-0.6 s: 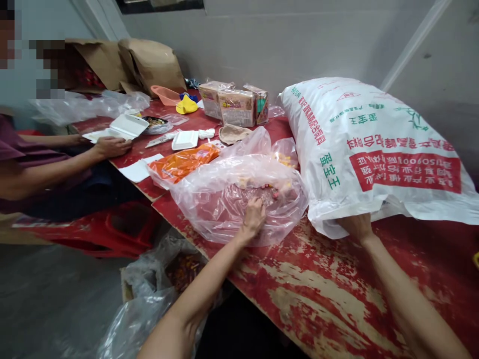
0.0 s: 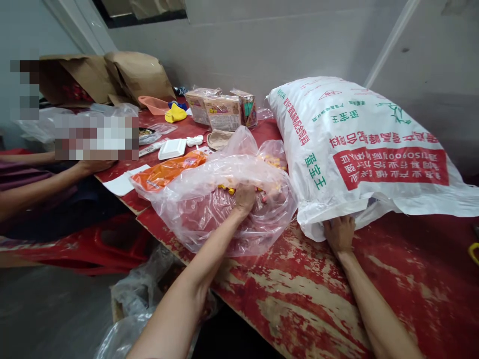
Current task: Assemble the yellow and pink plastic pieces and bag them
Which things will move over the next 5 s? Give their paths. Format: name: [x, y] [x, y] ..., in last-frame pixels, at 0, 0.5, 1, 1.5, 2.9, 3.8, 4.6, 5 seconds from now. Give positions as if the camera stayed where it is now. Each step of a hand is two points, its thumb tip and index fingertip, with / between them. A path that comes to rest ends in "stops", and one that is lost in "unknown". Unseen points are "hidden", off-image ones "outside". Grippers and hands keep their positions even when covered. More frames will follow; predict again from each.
yellow and pink plastic piece: hidden [283, 264] [305, 316] [341, 317] hidden hidden hidden hidden
yellow and pink plastic piece: hidden hidden hidden hidden hidden [297, 299] [342, 329] [310, 331]
left hand: [254, 189]/[256, 191] [279, 266]/[274, 258] [300, 330]/[313, 317] [288, 304]/[296, 299] [232, 197]/[231, 195] [291, 300]/[297, 287] [297, 315]/[308, 305] [303, 343]/[313, 319]
right hand: [327, 219]/[329, 214] [308, 287]/[301, 272] [306, 319]/[304, 314] [348, 331]/[345, 332] unknown

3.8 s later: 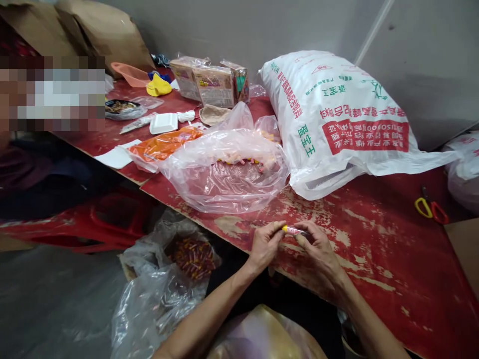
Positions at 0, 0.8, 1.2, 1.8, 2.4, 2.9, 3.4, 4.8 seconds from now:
yellow and pink plastic piece: [290, 230] [321, 252] [299, 249] hidden hidden hidden hidden hidden
yellow and pink plastic piece: hidden hidden hidden hidden hidden [240, 186] [287, 237] [294, 246]
left hand: [286, 231]/[290, 223] [290, 244]/[298, 238] [294, 256]/[301, 242] [200, 239]/[201, 235] [228, 162]/[227, 162] [238, 186]/[239, 187] [284, 235]/[282, 231] [293, 249]/[298, 241]
right hand: [297, 235]/[293, 229] [320, 255]/[318, 257] [305, 247]/[305, 250] [307, 179]/[307, 177] [299, 184]/[299, 181] [307, 181]/[308, 181] [301, 244]/[293, 238] [299, 246]/[297, 252]

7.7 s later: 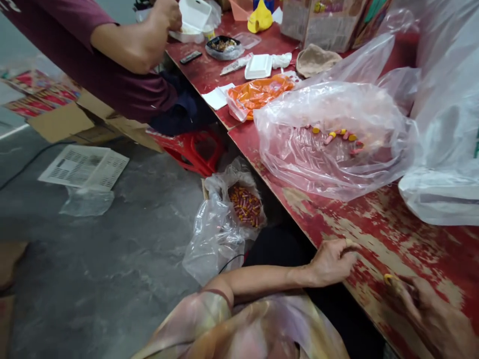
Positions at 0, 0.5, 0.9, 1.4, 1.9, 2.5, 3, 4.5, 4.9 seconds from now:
yellow and pink plastic piece: [372, 271] [373, 267] [308, 222] [312, 216] [259, 193] hidden hidden hidden hidden
crumpled clear plastic bag: [213, 239] [213, 239] [213, 239] [213, 239] [213, 239] [200, 244] [196, 250] [224, 231] [224, 231]
left hand: [354, 257]/[365, 251] [355, 258]/[362, 256] [309, 217]/[311, 222] [310, 211]/[312, 219] [258, 191]/[260, 191] [226, 227]/[218, 215] [186, 247]/[190, 243] [292, 177]/[298, 176] [343, 133]/[347, 133]

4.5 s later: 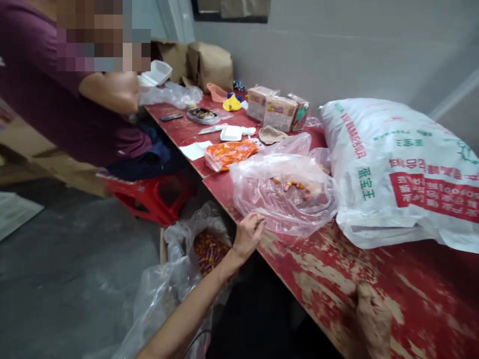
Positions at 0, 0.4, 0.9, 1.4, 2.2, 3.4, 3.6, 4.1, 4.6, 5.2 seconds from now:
yellow and pink plastic piece: hidden hidden [301, 216] [312, 241] [341, 269] [358, 306] [368, 316] [365, 315] [319, 305] [262, 262]
left hand: [264, 221]/[268, 220] [296, 184]/[298, 184] [303, 213]/[301, 212] [314, 242]/[305, 237] [347, 274]/[335, 263] [348, 306]/[359, 301] [338, 283]/[339, 276] [313, 246]/[316, 249] [312, 296]/[312, 293] [259, 255]/[255, 251]
right hand: [357, 284]/[354, 300] [378, 284]/[370, 284] unknown

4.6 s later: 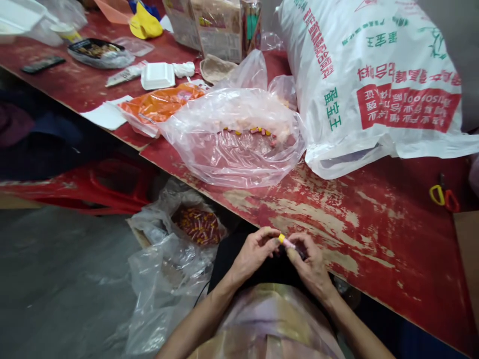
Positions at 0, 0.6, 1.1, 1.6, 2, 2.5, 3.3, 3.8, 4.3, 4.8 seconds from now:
yellow and pink plastic piece: [287, 242] [228, 224] hidden hidden hidden hidden hidden hidden hidden hidden
yellow and pink plastic piece: hidden hidden hidden hidden hidden [266, 147] [307, 198] [313, 214] [342, 248] [342, 249]
left hand: [279, 238]/[280, 235] [222, 219]/[220, 216] [186, 240]/[186, 240] [235, 174]/[238, 173] [271, 141]/[275, 142] [266, 149]/[271, 146] [312, 197]/[305, 196] [309, 212]/[314, 207] [320, 239]/[332, 231] [290, 215]/[293, 208]
right hand: [291, 247]/[289, 242] [291, 241]/[288, 232] [296, 227]/[295, 221] [345, 164]/[344, 162] [328, 154]/[326, 148] [322, 156]/[318, 149] [320, 216]/[318, 208] [314, 219]/[310, 211] [342, 247]/[342, 247] [341, 247]/[345, 251]

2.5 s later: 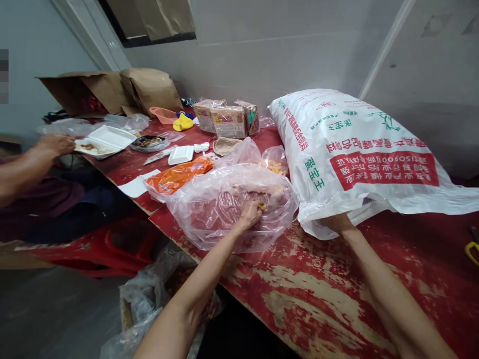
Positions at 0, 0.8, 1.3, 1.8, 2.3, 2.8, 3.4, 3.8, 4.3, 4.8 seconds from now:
yellow and pink plastic piece: [260, 207] [298, 274] [309, 296] [368, 355] [370, 355] [233, 312] hidden hidden hidden hidden
left hand: [261, 210]/[265, 206] [300, 277]/[294, 272] [301, 295]/[308, 286] [325, 338]/[339, 324] [285, 295]/[289, 283] [228, 307]/[230, 295] [230, 237]/[236, 233] [258, 192]/[259, 190] [256, 194]/[257, 194] [257, 207]/[261, 204]
right hand: [320, 212]/[315, 204] [318, 299]/[315, 287] [311, 304]/[308, 290] [367, 352]/[369, 352] [367, 351]/outside [291, 302]/[283, 289] unknown

